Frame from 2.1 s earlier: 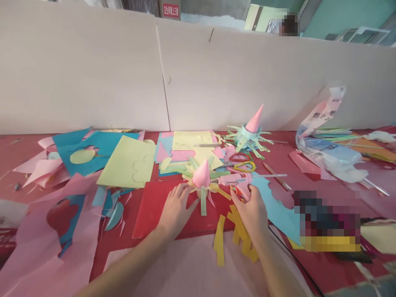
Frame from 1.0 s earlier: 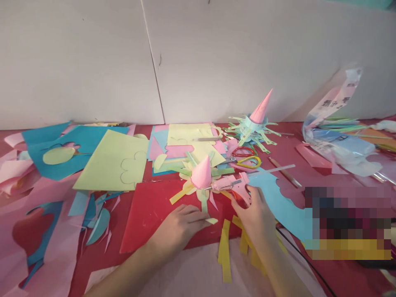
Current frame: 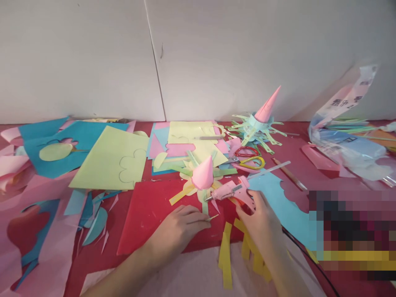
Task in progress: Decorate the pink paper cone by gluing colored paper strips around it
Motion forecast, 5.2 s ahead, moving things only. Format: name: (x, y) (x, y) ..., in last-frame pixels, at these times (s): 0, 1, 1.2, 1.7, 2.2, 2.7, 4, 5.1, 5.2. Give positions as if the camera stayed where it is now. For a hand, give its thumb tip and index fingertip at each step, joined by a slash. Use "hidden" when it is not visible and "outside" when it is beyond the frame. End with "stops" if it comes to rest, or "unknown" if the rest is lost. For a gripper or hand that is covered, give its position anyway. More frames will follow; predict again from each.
pink hot glue gun: (236, 191) (248, 184) (244, 186) (231, 196) (257, 183) (257, 183) (256, 182) (264, 181) (264, 180)
left hand: (200, 227)/(212, 226) (198, 216)/(205, 210) (203, 226)/(211, 224) (206, 234)/(212, 234) (195, 215)/(204, 206) (203, 222)/(209, 207) (207, 229)/(210, 199) (214, 155)/(212, 150) (213, 155)/(212, 155)
right hand: (239, 201)/(244, 193) (244, 195)/(256, 191) (241, 198)/(251, 191) (239, 204)/(241, 196) (251, 194)/(261, 194) (252, 194)/(262, 197) (251, 194)/(260, 197) (258, 192)/(265, 194) (258, 192)/(265, 195)

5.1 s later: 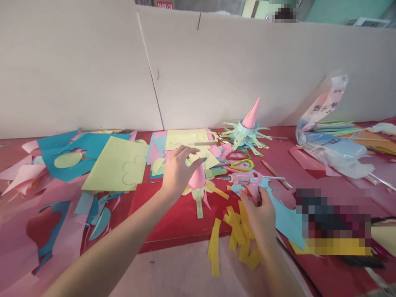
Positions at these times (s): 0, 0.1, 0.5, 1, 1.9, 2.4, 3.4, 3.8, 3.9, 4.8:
short pink paper cone with flower base and strips: (197, 177) (198, 177) (198, 170) (200, 168) (164, 155) (193, 174) stops
pink hot glue gun: (247, 180) (248, 179) (254, 179) (255, 179) (253, 179) (252, 179) (236, 181) (232, 183) (232, 183) (223, 185)
left hand: (201, 158)/(199, 154) (201, 158)/(200, 158) (196, 150)/(200, 150) (198, 147)/(203, 148) (162, 132)/(164, 134) (193, 155)/(197, 157) (194, 208)/(191, 188) (194, 207)/(193, 189) (194, 207)/(194, 191) (193, 208)/(195, 206)
right hand: (241, 189)/(249, 192) (242, 189)/(249, 192) (246, 189)/(253, 192) (247, 189)/(253, 193) (246, 189)/(252, 193) (245, 189)/(253, 196) (230, 191)/(240, 189) (226, 193)/(237, 189) (226, 192)/(237, 189) (223, 194)/(230, 188)

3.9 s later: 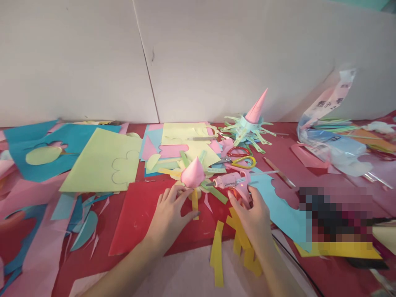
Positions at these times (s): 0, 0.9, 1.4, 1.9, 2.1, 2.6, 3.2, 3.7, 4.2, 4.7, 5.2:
pink hot glue gun: (236, 182) (226, 185) (222, 184) (222, 185) (223, 186) (224, 190) (238, 183) (240, 183) (239, 183) (239, 183) (243, 180)
left hand: (194, 209)/(194, 191) (193, 210)/(196, 208) (196, 211)/(196, 210) (195, 211)/(195, 211) (195, 211)/(195, 211) (195, 211)/(193, 210) (196, 211)/(193, 191) (197, 211)/(196, 192) (198, 214)/(194, 193) (199, 215)/(196, 193) (192, 180)/(193, 168)
right hand: (229, 193)/(241, 189) (226, 195)/(234, 188) (225, 195)/(231, 187) (225, 196)/(231, 188) (226, 196)/(231, 188) (230, 200)/(231, 191) (235, 193)/(245, 188) (237, 192)/(247, 189) (236, 193)/(246, 189) (236, 193)/(246, 189) (239, 192)/(249, 188)

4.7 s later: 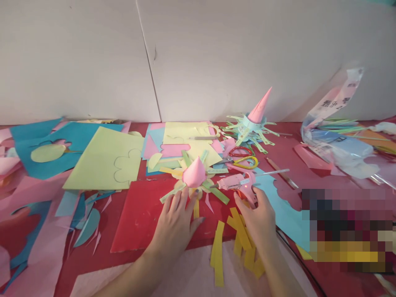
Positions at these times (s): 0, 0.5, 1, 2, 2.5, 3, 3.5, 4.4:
pink hot glue gun: (241, 183) (245, 181) (250, 180) (245, 182) (242, 182) (233, 184) (224, 182) (223, 184)
left hand: (201, 214)/(197, 192) (194, 179)/(195, 167) (197, 149)/(197, 153) (192, 177)/(190, 174) (194, 201)/(192, 187) (187, 204)/(196, 205) stops
right hand: (237, 193)/(247, 190) (240, 192)/(251, 189) (245, 192)/(254, 187) (242, 193)/(250, 189) (240, 193)/(249, 188) (234, 194)/(241, 187) (226, 193)/(232, 185) (226, 195)/(231, 186)

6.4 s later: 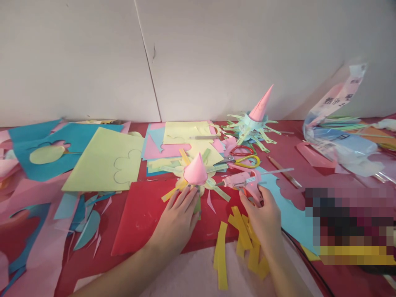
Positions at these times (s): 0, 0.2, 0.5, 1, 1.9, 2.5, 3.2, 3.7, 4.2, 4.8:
pink hot glue gun: (246, 181) (246, 181) (245, 181) (245, 180) (244, 180) (251, 180) (249, 181) (239, 183) (231, 182) (225, 181)
left hand: (196, 210)/(201, 193) (196, 209)/(201, 193) (195, 210)/(201, 193) (193, 203)/(198, 187) (201, 165)/(204, 158) (194, 152)/(200, 149) (194, 164)/(191, 160) (190, 198)/(190, 184) (189, 205)/(193, 202) (188, 204)/(192, 209)
right hand: (241, 191)/(251, 191) (241, 191)/(250, 192) (241, 191)/(250, 192) (242, 191)/(251, 188) (244, 191)/(251, 184) (249, 191)/(256, 186) (247, 192)/(254, 187) (239, 195)/(247, 187) (230, 193)/(239, 185) (227, 192)/(233, 183)

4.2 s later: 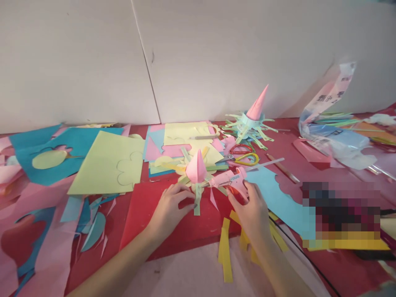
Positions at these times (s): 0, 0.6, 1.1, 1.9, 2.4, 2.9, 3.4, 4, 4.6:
pink hot glue gun: (232, 179) (226, 178) (225, 181) (240, 179) stops
left hand: (192, 203)/(196, 200) (191, 202)/(196, 207) (191, 204)/(196, 207) (193, 204)/(192, 193) (195, 204)/(201, 188) (194, 203)/(202, 191) (193, 205)/(201, 191) (186, 205)/(202, 192) (191, 190)/(203, 189)
right hand: (231, 190)/(240, 181) (228, 190)/(234, 180) (229, 193)/(233, 183) (239, 190)/(246, 183) stops

